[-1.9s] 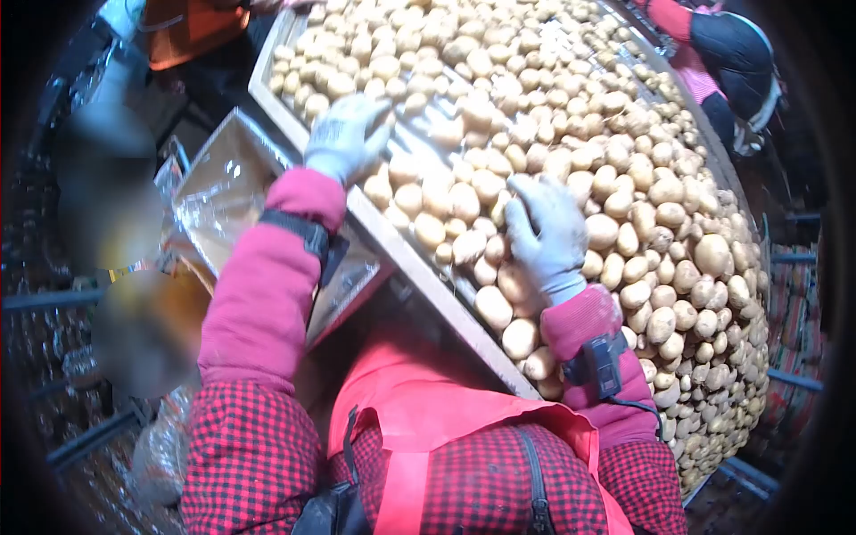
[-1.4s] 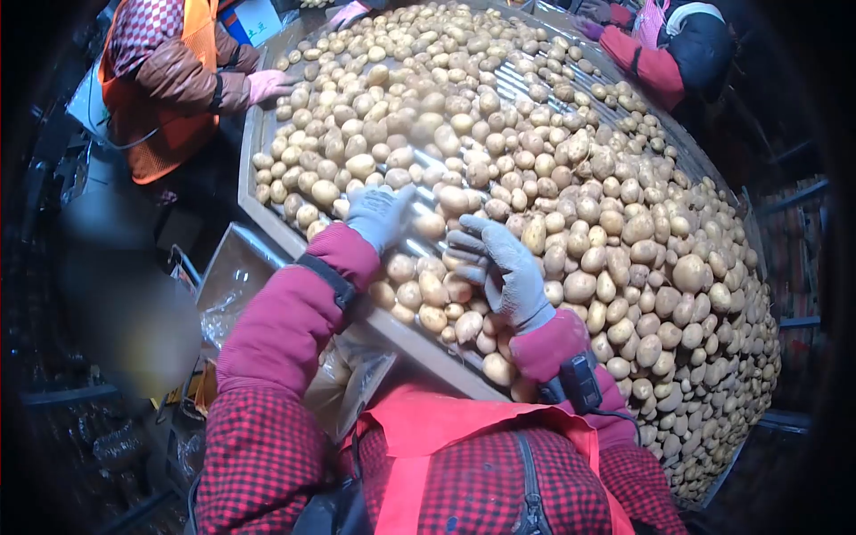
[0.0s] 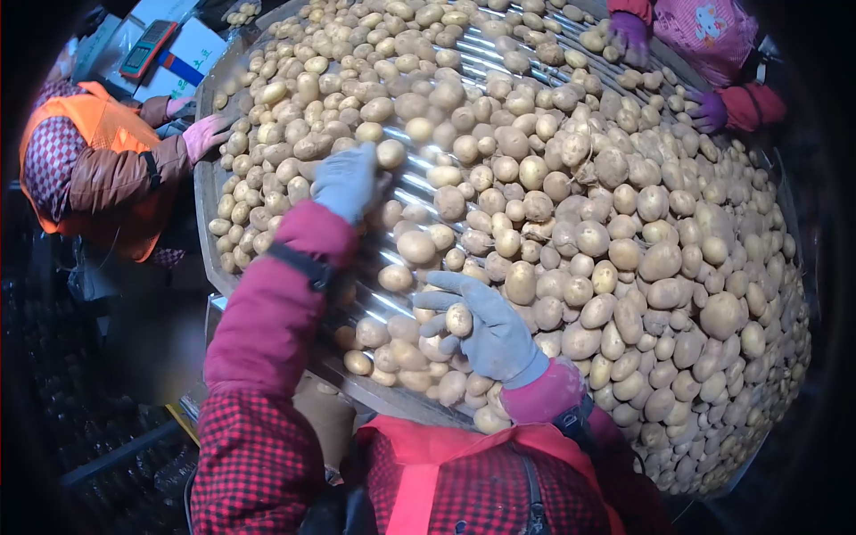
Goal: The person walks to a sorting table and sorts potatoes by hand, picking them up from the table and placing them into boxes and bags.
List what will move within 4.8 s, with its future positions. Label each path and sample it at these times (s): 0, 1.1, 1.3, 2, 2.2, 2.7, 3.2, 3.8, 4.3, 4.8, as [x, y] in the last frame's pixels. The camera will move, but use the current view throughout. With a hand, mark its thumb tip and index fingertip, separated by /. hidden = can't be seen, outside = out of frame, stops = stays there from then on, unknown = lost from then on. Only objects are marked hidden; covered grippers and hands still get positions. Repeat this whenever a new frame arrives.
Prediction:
handful of small potatoes: [459, 320] [458, 309] [445, 324] [485, 354] [493, 349] [488, 351] [486, 350] [472, 352] [466, 349] [500, 372]
left hand: [382, 172]/[375, 157] [377, 225]/[382, 200] [384, 227]/[384, 203] [447, 233]/[448, 178] [500, 217]/[516, 175] [418, 189]/[425, 154] [444, 178]/[437, 155] [451, 178]/[462, 157] [469, 248]/[498, 206] [499, 353]/[529, 311]
right hand: [465, 287]/[426, 279] [481, 285]/[437, 274] [468, 311]/[440, 286] [546, 312]/[478, 297] [540, 315]/[474, 303] [520, 328]/[472, 311] [502, 326]/[472, 311] [497, 328]/[460, 302] [485, 325]/[462, 307] [475, 356]/[446, 338]

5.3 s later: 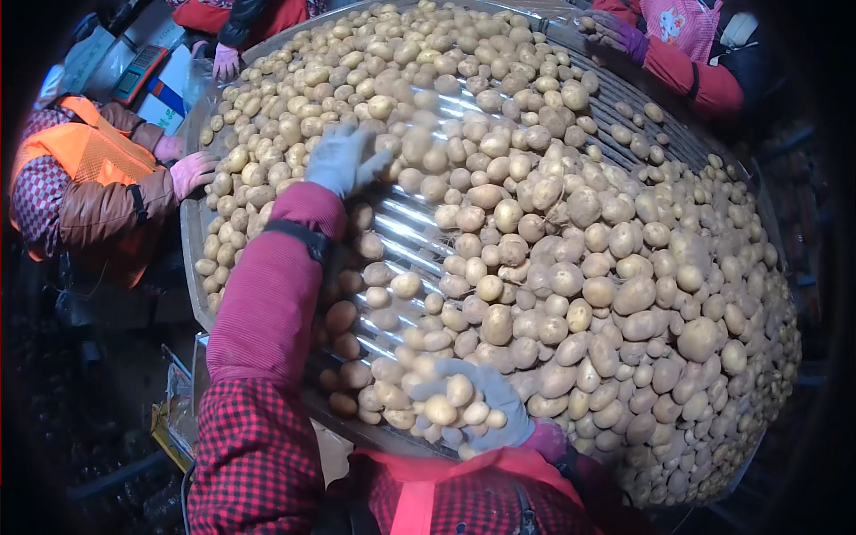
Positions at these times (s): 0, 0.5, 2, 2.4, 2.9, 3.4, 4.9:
handful of small potatoes: [461, 404] [459, 406] [401, 472] [387, 487] [302, 502] [169, 453] hidden
left hand: [389, 156]/[372, 131] [342, 133]/[337, 119] [251, 526]/[247, 523] outside [324, 518]/[294, 515] [323, 514]/[297, 506] [515, 351]/[534, 303]
right hand: [453, 365]/[420, 387] [460, 372]/[426, 365] [415, 422]/[379, 406] [403, 435]/[365, 418] [293, 469]/[282, 463] [171, 439]/[182, 437] [540, 396]/[506, 356]

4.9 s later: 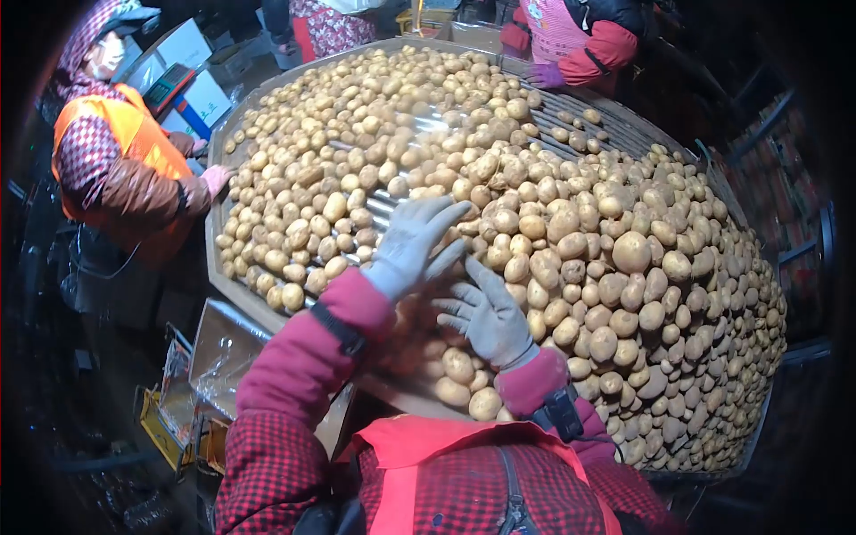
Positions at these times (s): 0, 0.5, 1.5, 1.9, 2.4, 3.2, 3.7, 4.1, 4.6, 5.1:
left hand: [461, 245]/[466, 203] [461, 177]/[461, 164] [417, 150]/[419, 136] [352, 179]/[352, 170] [410, 183]/[410, 161] [461, 282]/[478, 254] [484, 167]/[491, 144] [436, 150]/[437, 132] [386, 164]/[388, 148] [408, 169]/[406, 160]
right hand: [486, 281]/[459, 262] [474, 273]/[447, 263] [475, 282]/[438, 272] [465, 282]/[445, 276] [467, 284]/[434, 282] [471, 285]/[453, 273] [483, 283]/[443, 283] [481, 288]/[439, 287] [483, 280]/[436, 289] [477, 294]/[437, 287]

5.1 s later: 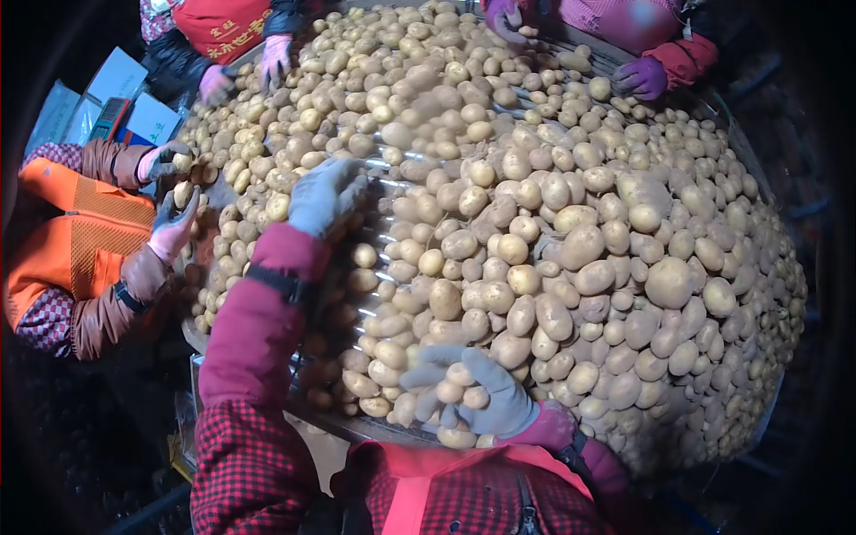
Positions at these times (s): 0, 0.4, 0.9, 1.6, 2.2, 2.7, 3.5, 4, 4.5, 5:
handful of small potatoes: [461, 387] [461, 386] [459, 386] [454, 389] [454, 383] [452, 368] [453, 375] [450, 375] stops
left hand: [362, 180]/[360, 166] [225, 396]/[208, 386] outside [259, 374]/[247, 351] [323, 219]/[324, 211] [406, 380]/[430, 359] [401, 148]/[400, 118] [389, 139]/[391, 121] [417, 130]/[411, 117] [438, 164]/[432, 130]
right hand: [467, 381]/[418, 354] [470, 375]/[435, 346] [453, 384]/[420, 366] [477, 342]/[419, 332] [463, 344]/[413, 338] [474, 328]/[426, 312] [461, 339]/[402, 365] [458, 339]/[398, 368] [447, 352]/[396, 366] [444, 348]/[394, 363]

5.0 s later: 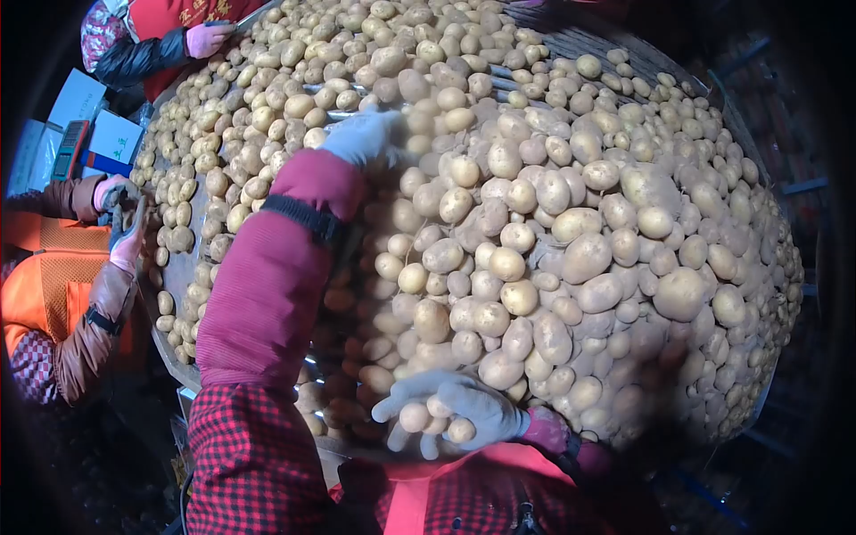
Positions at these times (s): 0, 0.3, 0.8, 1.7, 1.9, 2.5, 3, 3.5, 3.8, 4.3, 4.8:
handful of small potatoes: [436, 419] [436, 419] [436, 416] [444, 405] [444, 406] [436, 418] [429, 428] [426, 430] [425, 433] [416, 440] [417, 439]
left hand: [412, 161]/[403, 121] [405, 155]/[404, 133] [397, 331]/[417, 295] [358, 202]/[373, 180] [343, 208]/[349, 189] [423, 469]/[454, 455] [345, 294]/[334, 258] [360, 292]/[364, 260] [398, 285]/[394, 249] [375, 266]/[363, 232] [256, 294]/[270, 284]
right hand: [434, 393]/[381, 403] [438, 390]/[385, 399] [440, 389]/[399, 372] [466, 363]/[415, 381] [464, 369]/[411, 383] [451, 367]/[420, 382] [457, 387]/[390, 397] [448, 390]/[386, 397] [441, 396]/[387, 398] [435, 397]/[383, 404] [438, 396]/[375, 400]

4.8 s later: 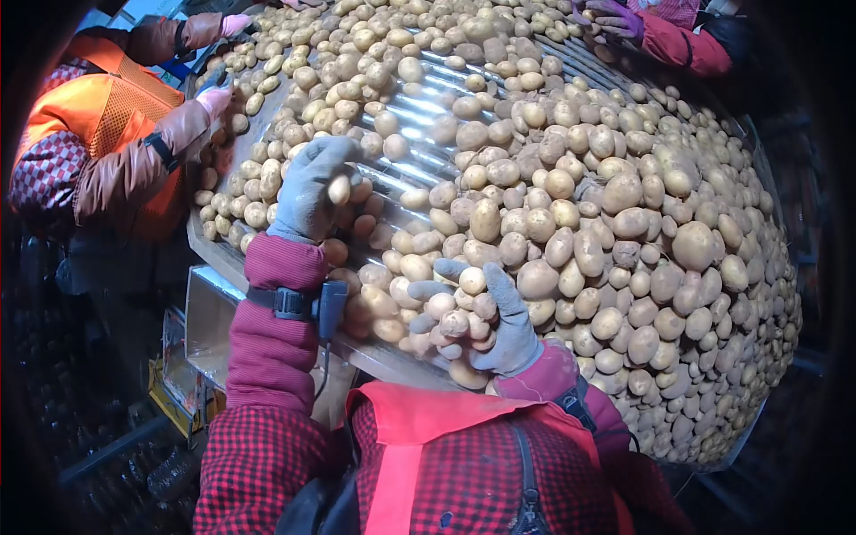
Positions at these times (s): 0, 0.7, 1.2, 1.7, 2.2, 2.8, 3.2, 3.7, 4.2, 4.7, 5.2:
handful of small potatoes: [461, 309] [463, 308] [458, 311] [435, 313] [428, 377] [343, 428] [281, 454] [164, 414] hidden hidden hidden
left hand: [345, 143]/[357, 145] [365, 226]/[383, 193] [362, 233]/[383, 212] [378, 245]/[363, 209] [416, 373]/[390, 342] [377, 463]/[350, 454] [299, 473]/[280, 469] [165, 425]/[147, 422] [225, 407]/[199, 401] [455, 351]/[459, 312] [529, 286]/[545, 260]
right hand: [498, 255]/[427, 266] [498, 263]/[431, 267] [494, 261]/[430, 262] [462, 304]/[433, 269] [427, 392]/[423, 324] [362, 399]/[335, 401] [278, 427]/[276, 440] [148, 398]/[167, 402] [235, 386]/[240, 386] [481, 400]/[467, 364] [562, 336]/[559, 299]

